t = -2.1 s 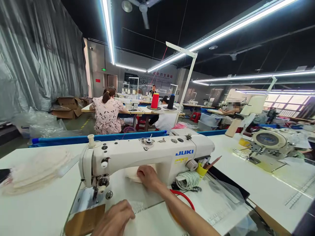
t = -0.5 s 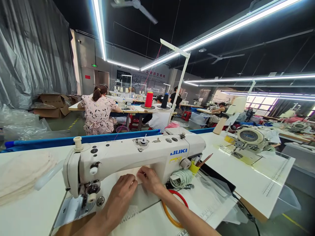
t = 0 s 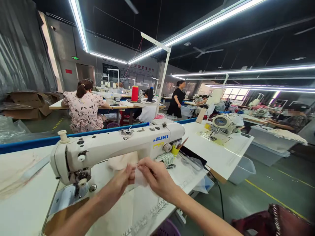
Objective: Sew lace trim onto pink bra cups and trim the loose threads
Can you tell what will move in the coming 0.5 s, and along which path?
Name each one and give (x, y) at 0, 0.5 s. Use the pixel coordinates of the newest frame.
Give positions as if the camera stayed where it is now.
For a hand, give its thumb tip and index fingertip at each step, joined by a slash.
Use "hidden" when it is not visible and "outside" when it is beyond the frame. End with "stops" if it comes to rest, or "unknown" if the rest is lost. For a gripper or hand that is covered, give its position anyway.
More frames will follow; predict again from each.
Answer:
stack of sheer white mesh pieces: (142, 198) outside
left hand: (134, 165)/(142, 173) outside
right hand: (141, 167)/(140, 174) outside

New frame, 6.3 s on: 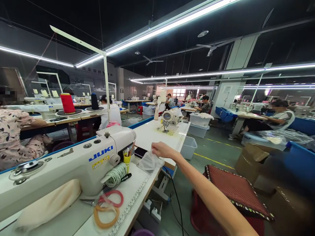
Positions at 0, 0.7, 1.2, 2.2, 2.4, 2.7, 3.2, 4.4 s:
right hand: (151, 153)/(150, 149) (8, 203)/(8, 202) (3, 219)/(16, 203) unknown

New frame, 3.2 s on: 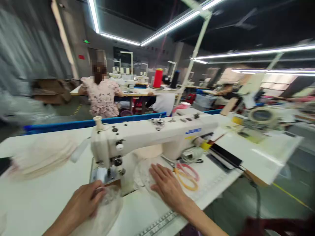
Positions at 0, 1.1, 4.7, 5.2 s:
white lace cup piece with sheer lining: (104, 211) outside (93, 235) (92, 235)
left hand: (103, 190)/(101, 201) (102, 205)/(99, 211) unknown

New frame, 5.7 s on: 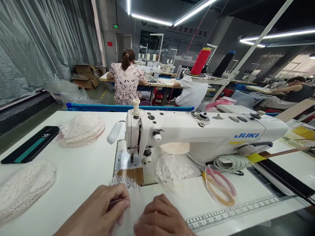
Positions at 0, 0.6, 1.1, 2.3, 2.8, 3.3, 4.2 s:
white lace cup piece with sheer lining: (127, 206) (128, 211) (129, 211) (124, 180) (126, 179) (125, 176) (127, 173)
left hand: (131, 198)/(122, 214) (127, 177)/(126, 186) (127, 177)/(126, 184) (118, 158)/(125, 158) (125, 163)/(125, 168) (125, 159)/(133, 162) (122, 160)/(123, 166)
right hand: outside/(135, 226) (148, 195)/(143, 197) (146, 192)/(142, 194) (130, 186)/(132, 173) (131, 185)/(132, 171) (131, 188)/(133, 168) (133, 177)/(130, 170)

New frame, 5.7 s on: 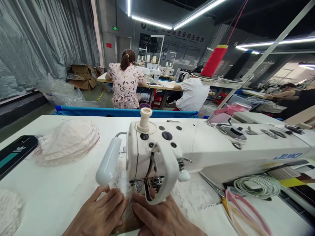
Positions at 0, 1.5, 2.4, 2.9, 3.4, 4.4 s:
white lace cup piece with sheer lining: (124, 187) (125, 194) (126, 190) (124, 190) (124, 187) (123, 184)
left hand: (127, 211)/(130, 200) (125, 198)/(132, 186) (133, 218)/(136, 201) (130, 214)/(133, 209) (131, 210)/(138, 197) (137, 215)/(137, 198)
right hand: (134, 233)/(134, 207) (132, 231)/(134, 193) (136, 217)/(136, 190) (134, 232)/(137, 204) outside/(138, 209) outside/(137, 200)

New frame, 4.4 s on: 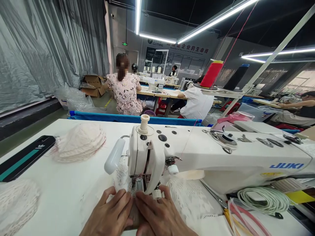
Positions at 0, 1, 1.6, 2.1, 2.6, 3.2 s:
white lace cup piece with sheer lining: (125, 184) outside (126, 227) (131, 217) (132, 197) (130, 193)
left hand: (135, 213)/(137, 199) (115, 232)/(125, 207) (126, 192)/(127, 205) (126, 205)/(136, 201) (127, 191)/(133, 196) (141, 211)/(141, 201)
right hand: outside/(136, 201) (145, 218)/(144, 220) outside/(135, 224) (134, 227)/(136, 207) (136, 235)/(142, 205) (148, 203)/(143, 207)

